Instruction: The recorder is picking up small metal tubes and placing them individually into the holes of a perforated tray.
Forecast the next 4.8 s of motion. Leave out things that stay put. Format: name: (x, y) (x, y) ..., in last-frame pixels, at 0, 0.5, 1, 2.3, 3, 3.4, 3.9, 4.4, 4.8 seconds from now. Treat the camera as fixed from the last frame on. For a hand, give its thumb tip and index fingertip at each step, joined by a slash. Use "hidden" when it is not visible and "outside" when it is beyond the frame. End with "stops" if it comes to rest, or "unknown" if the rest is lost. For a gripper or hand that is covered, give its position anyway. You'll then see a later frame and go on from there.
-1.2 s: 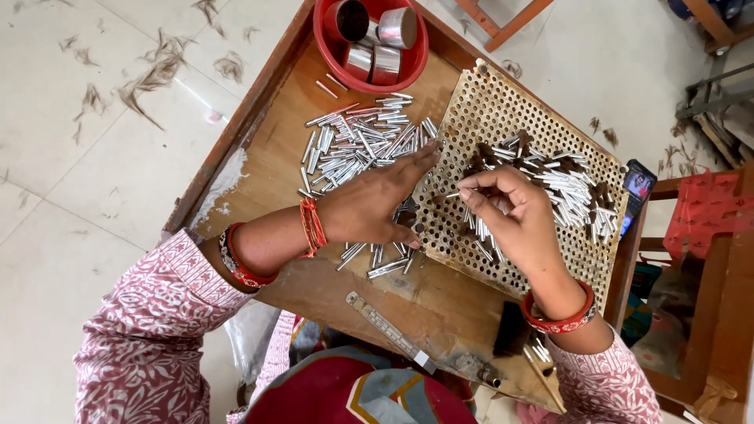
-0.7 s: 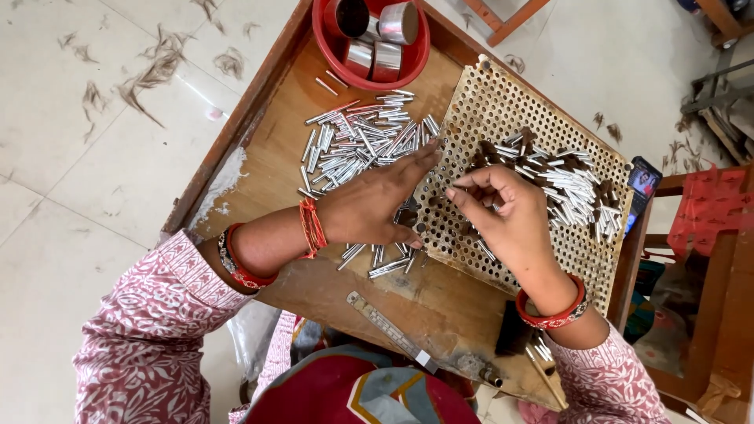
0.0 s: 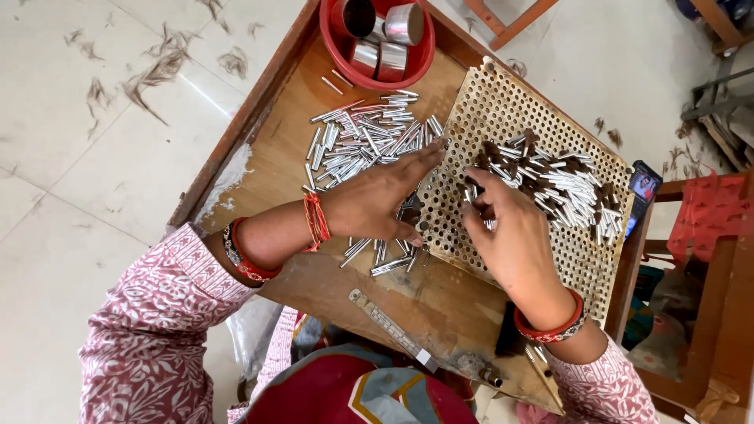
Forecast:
right hand: (468, 208)/(471, 174) (461, 199)/(470, 181) (447, 203)/(460, 197) (449, 196)/(451, 176) (473, 193)/(483, 195) (473, 210)/(482, 205) (468, 192)/(461, 181) (450, 187)/(452, 173) (430, 195)/(456, 198)

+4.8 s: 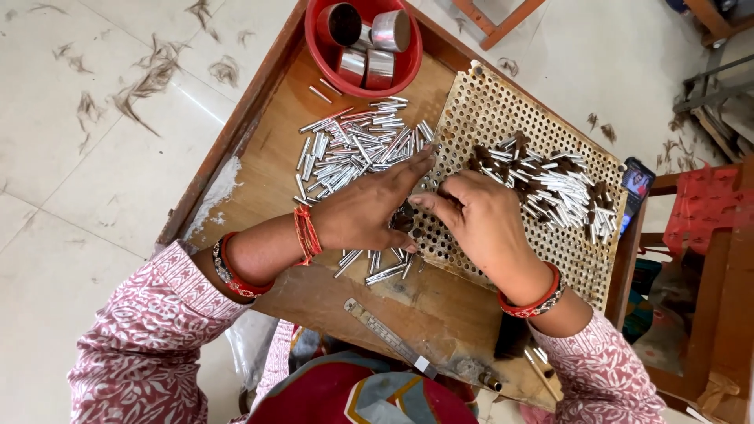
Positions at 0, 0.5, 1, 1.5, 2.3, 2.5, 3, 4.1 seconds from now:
small silver tube with brown bristles: hidden hidden hidden hidden (479, 215) (466, 199) (459, 194) hidden
right hand: (422, 201)/(449, 203) (467, 202)/(473, 191) (474, 196)/(476, 184) (450, 203)/(485, 208) (490, 230)/(490, 219) (479, 200)/(476, 189) (461, 196)/(471, 191) (473, 201)/(465, 183)

